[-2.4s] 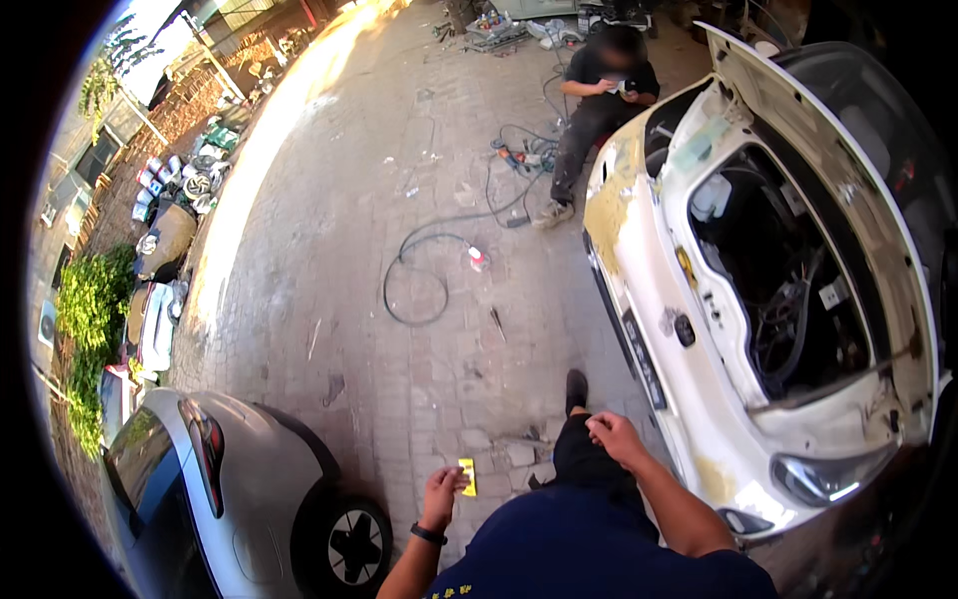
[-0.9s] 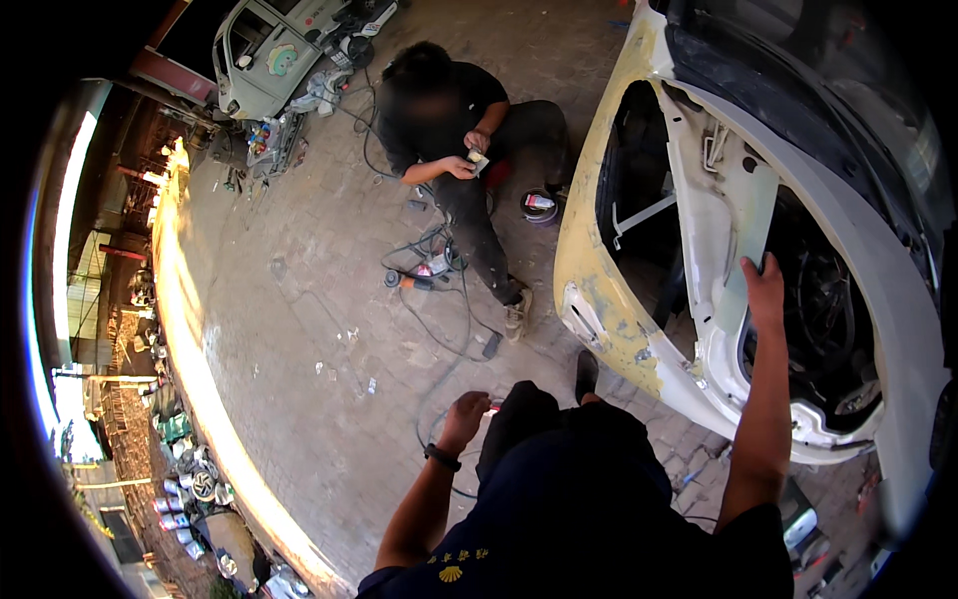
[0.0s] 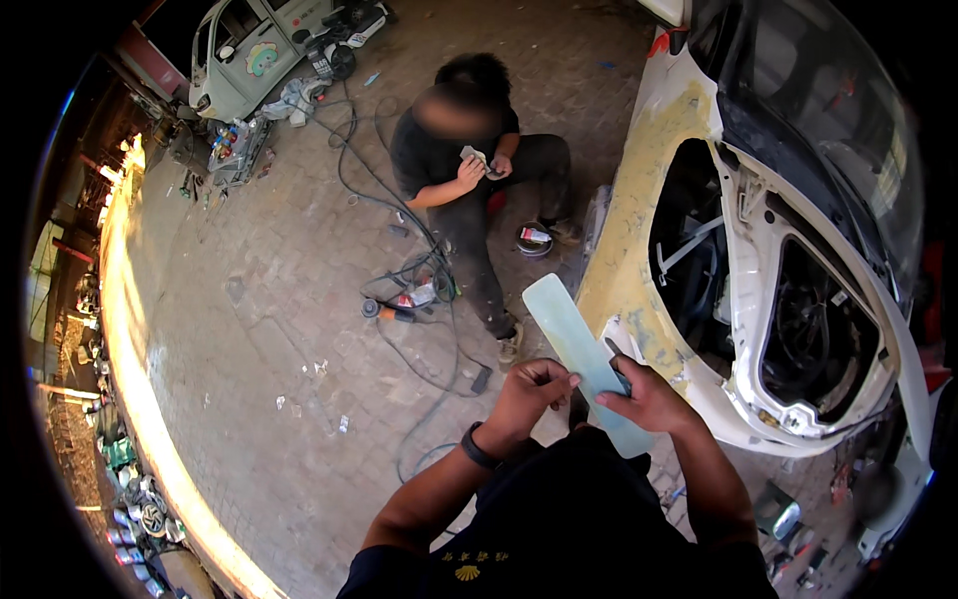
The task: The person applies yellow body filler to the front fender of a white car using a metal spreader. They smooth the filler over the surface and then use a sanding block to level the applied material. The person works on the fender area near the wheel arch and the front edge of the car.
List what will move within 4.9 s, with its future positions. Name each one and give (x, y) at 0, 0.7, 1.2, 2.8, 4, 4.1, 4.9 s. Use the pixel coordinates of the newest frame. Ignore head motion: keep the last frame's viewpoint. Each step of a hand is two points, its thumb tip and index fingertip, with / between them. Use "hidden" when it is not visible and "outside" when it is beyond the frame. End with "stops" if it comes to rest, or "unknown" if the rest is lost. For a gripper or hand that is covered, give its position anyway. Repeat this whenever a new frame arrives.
long pale blue flexible spreader strip: (587, 364) (613, 360) (579, 357) (541, 343) (432, 331) (434, 330) (387, 256)
small dark teal pad: (621, 374) (653, 383) (627, 375) (598, 364) (523, 380) (520, 379) (445, 313)
left hand: (576, 378)/(571, 385) (542, 300)/(564, 311) (550, 339)/(555, 339) (445, 307)/(474, 309) (433, 351)/(444, 350) (434, 352)/(443, 351) (393, 309)/(400, 320)
right hand: (599, 399)/(607, 373) (622, 401)/(627, 375) (602, 395)/(608, 378) (570, 379)/(570, 358) (510, 398)/(514, 382) (506, 393)/(509, 380) (429, 323)/(431, 316)

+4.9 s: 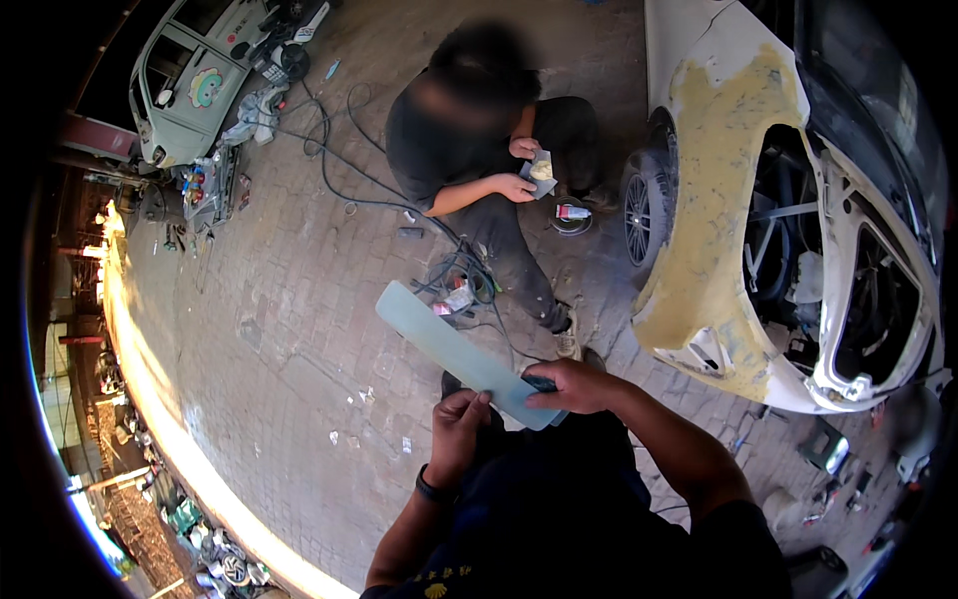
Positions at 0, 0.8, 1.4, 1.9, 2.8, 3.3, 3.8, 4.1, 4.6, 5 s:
long pale blue flexible spreader strip: (465, 359) (424, 379) (419, 481) (384, 466) (321, 428) (407, 443) (527, 450) (615, 432) (698, 348) (699, 341)
small dark teal pad: (540, 383) (421, 455) (425, 529) (369, 496) (315, 454) (407, 488) (544, 474) (629, 454) (704, 373) (700, 371)
left hand: (477, 394)/(486, 402) (377, 390)/(384, 395) (378, 495)/(382, 495) (355, 480)/(359, 482) (294, 377)/(312, 396) (384, 443)/(383, 446) (475, 429)/(481, 427) (567, 412)/(568, 406) (674, 327)/(670, 323) (683, 314)/(677, 309)
right hand: (528, 405)/(521, 385) (400, 451)/(411, 441) (431, 528)/(433, 518) (361, 491)/(373, 488) (303, 448)/(318, 448) (407, 486)/(419, 474) (554, 475)/(559, 463) (644, 455)/(643, 447) (715, 368)/(710, 368) (713, 362)/(705, 364)

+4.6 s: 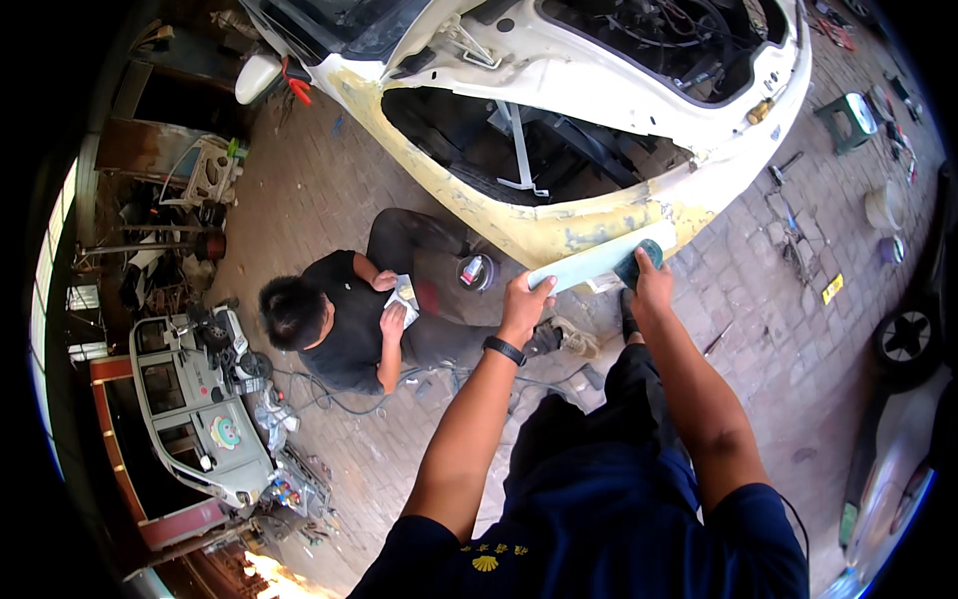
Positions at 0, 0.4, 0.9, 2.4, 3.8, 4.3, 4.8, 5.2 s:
long pale blue flexible spreader strip: (602, 259) (599, 253) (594, 241) (584, 246) (564, 191) (582, 231) (588, 254) (581, 241)
small dark teal pad: (639, 262) (638, 262) (635, 256) (636, 261) (620, 206) (635, 259) (633, 273) (627, 251)
left hand: (553, 280)/(553, 279) (550, 262)/(546, 263) (542, 247)/(537, 252) (539, 250)/(534, 255) (504, 213)/(498, 218) (529, 231)/(517, 239) (532, 251)/(520, 261) (522, 244)/(512, 250)
right hand: (639, 249)/(642, 250) (635, 245)/(638, 250) (631, 236)/(633, 240) (633, 239)/(636, 242) (618, 192)/(619, 190) (632, 238)/(634, 236) (630, 247)/(633, 245) (623, 231)/(626, 232)

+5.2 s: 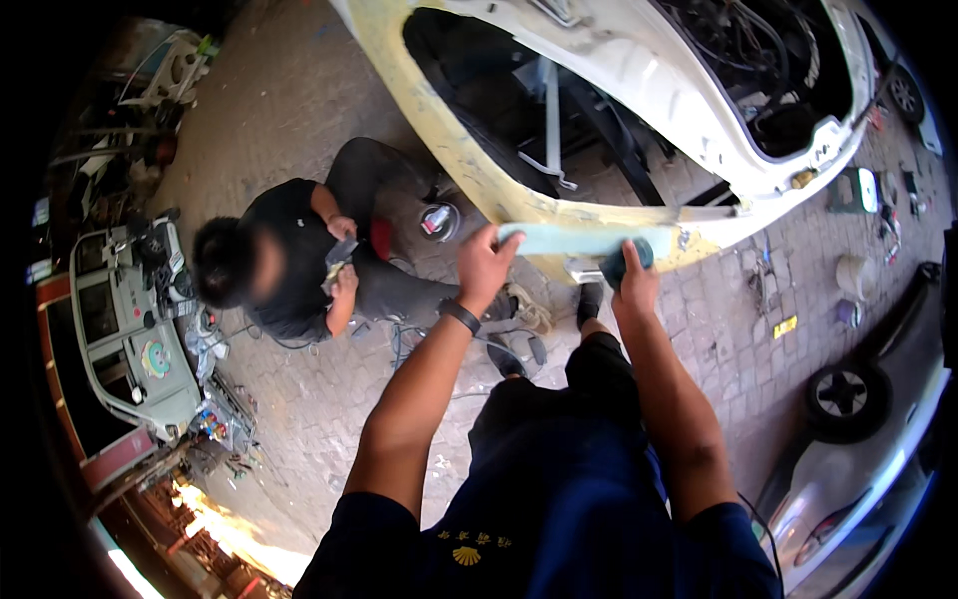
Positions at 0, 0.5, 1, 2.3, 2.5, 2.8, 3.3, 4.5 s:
long pale blue flexible spreader strip: (584, 240) (606, 271) (638, 249) (641, 246) (648, 237) (673, 270) (630, 291) (614, 387)
small dark teal pad: (626, 261) (644, 285) (679, 254) (674, 258) (681, 249) (709, 265) (655, 293) (638, 393)
left hand: (521, 229)/(507, 231) (546, 277)/(531, 284) (594, 254)/(574, 266) (589, 250)/(567, 257) (603, 247)/(581, 253) (627, 298)/(611, 303) (594, 318)/(588, 303) (629, 372)/(626, 312)
right hand: (629, 241)/(628, 239) (650, 269)/(648, 267) (685, 236)/(680, 241) (681, 242)/(674, 243) (691, 233)/(685, 233) (723, 250)/(714, 247) (656, 279)/(649, 279) (637, 381)/(633, 381)

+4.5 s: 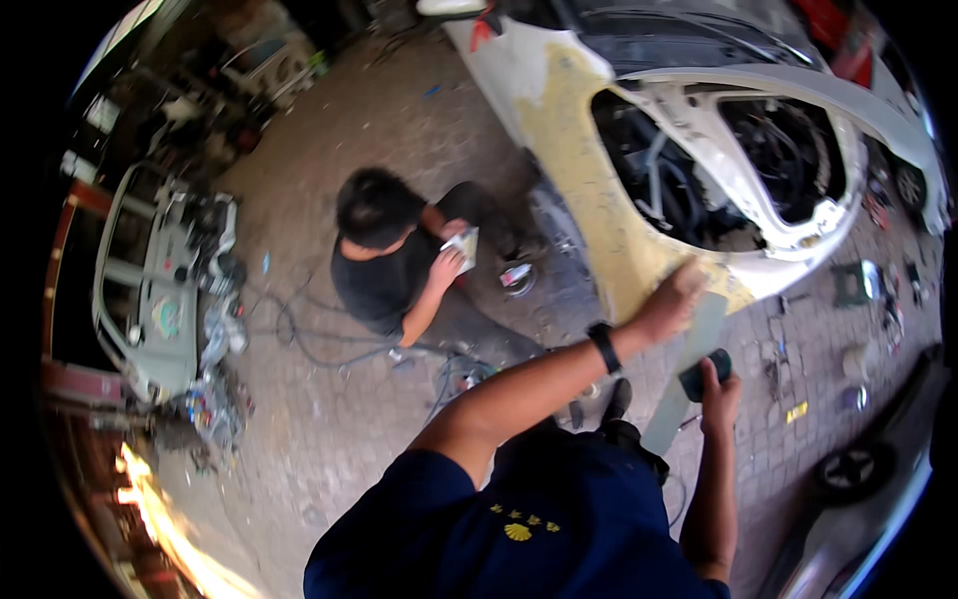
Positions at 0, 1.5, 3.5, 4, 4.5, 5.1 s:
long pale blue flexible spreader strip: (686, 371) (676, 328) (652, 323) (629, 316) (624, 321) (713, 238)
small dark teal pad: (705, 374) (697, 335) (669, 334) (646, 344) (641, 371) (712, 282)
left hand: (712, 311)/(704, 280) (655, 351)/(639, 369) (612, 337)/(622, 351) (612, 335)/(607, 352) (602, 347)/(597, 369) (574, 415)/(579, 424)
right hand: (705, 360)/(700, 367) (700, 316)/(695, 318) (678, 317)/(670, 319) (651, 341)/(646, 337) (639, 357)/(634, 350) (713, 265)/(705, 259)

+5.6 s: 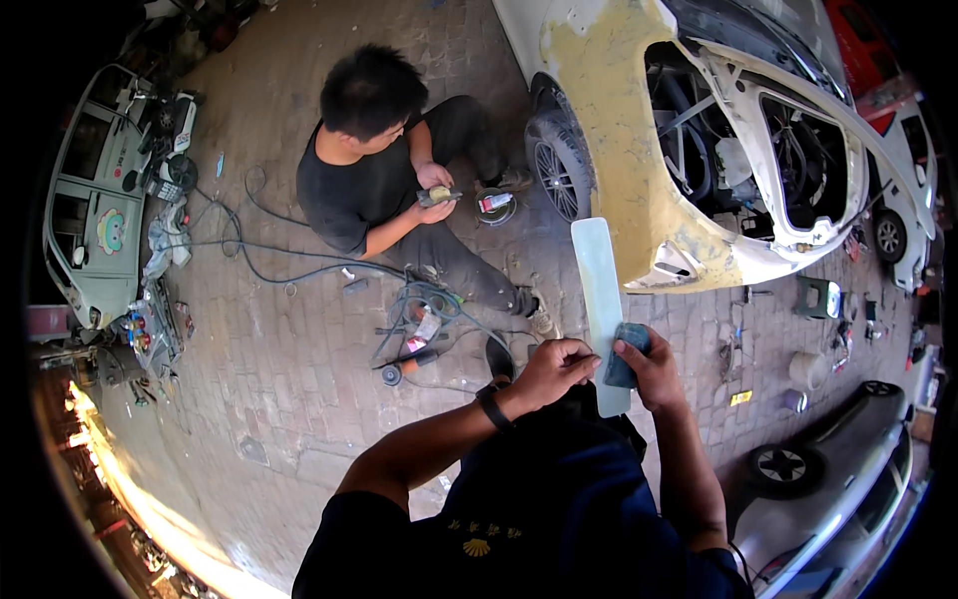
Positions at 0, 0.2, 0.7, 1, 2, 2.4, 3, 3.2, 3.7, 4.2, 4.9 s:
long pale blue flexible spreader strip: (603, 314) (615, 306) (609, 319) (638, 283) (666, 244) (709, 217) (714, 200) (709, 204) (634, 218) (477, 298) (533, 281)
small dark teal pad: (627, 355) (638, 350) (653, 358) (670, 329) (671, 298) (722, 276) (734, 240) (728, 245) (662, 259) (532, 324) (581, 313)
left hand: (597, 363)/(595, 367) (607, 352)/(605, 356) (558, 299)/(560, 302) (476, 328)/(494, 325) (449, 312)/(435, 305) (571, 182)/(554, 179) (570, 111)/(552, 110) (580, 127)/(562, 124) (579, 216)/(588, 213) (467, 300)/(483, 284) (495, 271)/(502, 282)
right hand: (618, 343)/(616, 336) (629, 343)/(625, 337) (646, 360)/(639, 353) (665, 320)/(659, 314) (672, 277)/(667, 274) (718, 264)/(719, 270) (731, 234)/(726, 240) (728, 241)/(722, 241) (652, 252)/(658, 251) (525, 326)/(529, 315) (580, 317)/(577, 305)

